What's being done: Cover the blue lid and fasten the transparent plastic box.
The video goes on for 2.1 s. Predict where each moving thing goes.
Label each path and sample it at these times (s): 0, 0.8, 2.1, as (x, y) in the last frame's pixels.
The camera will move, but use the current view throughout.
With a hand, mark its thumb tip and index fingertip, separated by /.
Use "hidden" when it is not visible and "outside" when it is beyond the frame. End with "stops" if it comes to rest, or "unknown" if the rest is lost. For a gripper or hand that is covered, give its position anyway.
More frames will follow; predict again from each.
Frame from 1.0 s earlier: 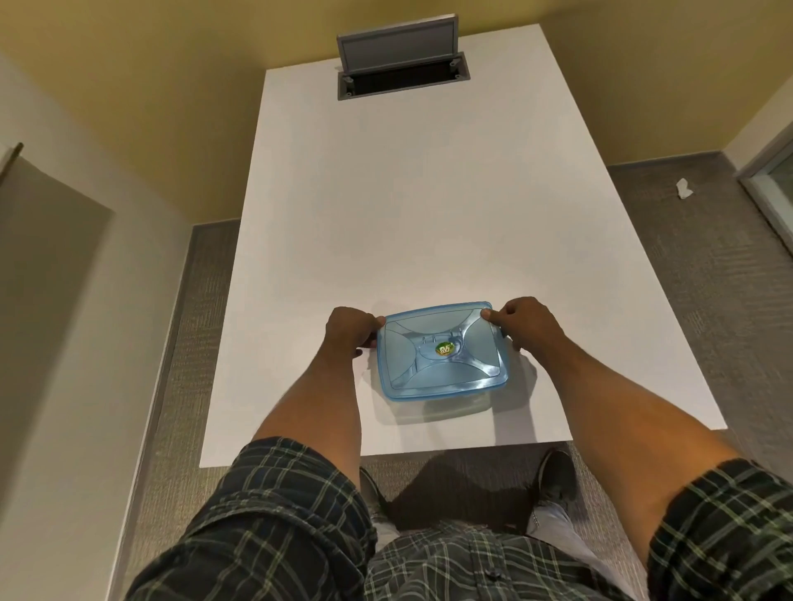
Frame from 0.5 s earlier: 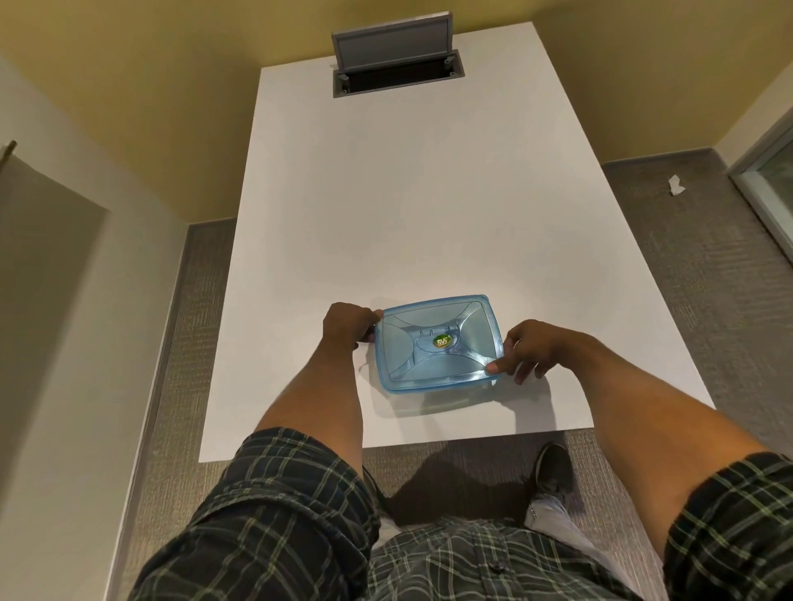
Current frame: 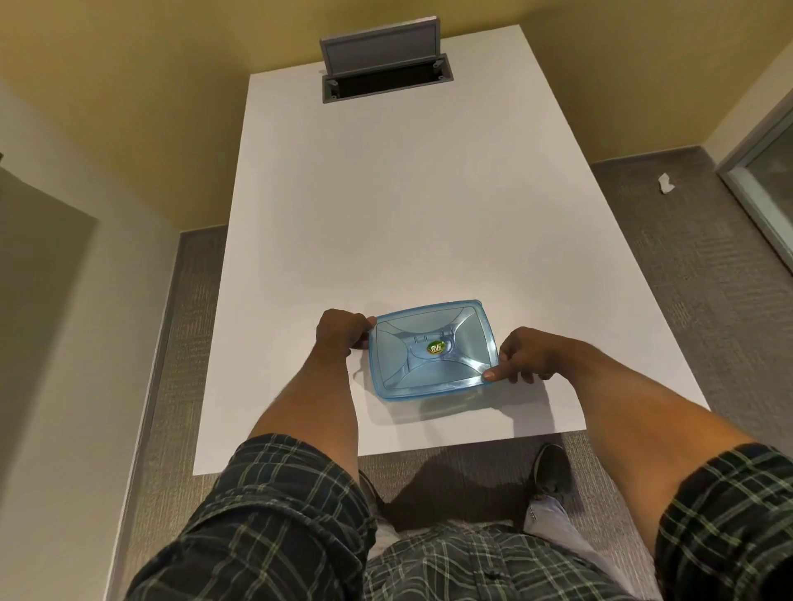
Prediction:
left hand: (372, 323)/(365, 328) (388, 361)/(374, 340) (389, 399)/(385, 374)
right hand: (484, 380)/(512, 380) (471, 351)/(503, 356) (471, 303)/(485, 317)

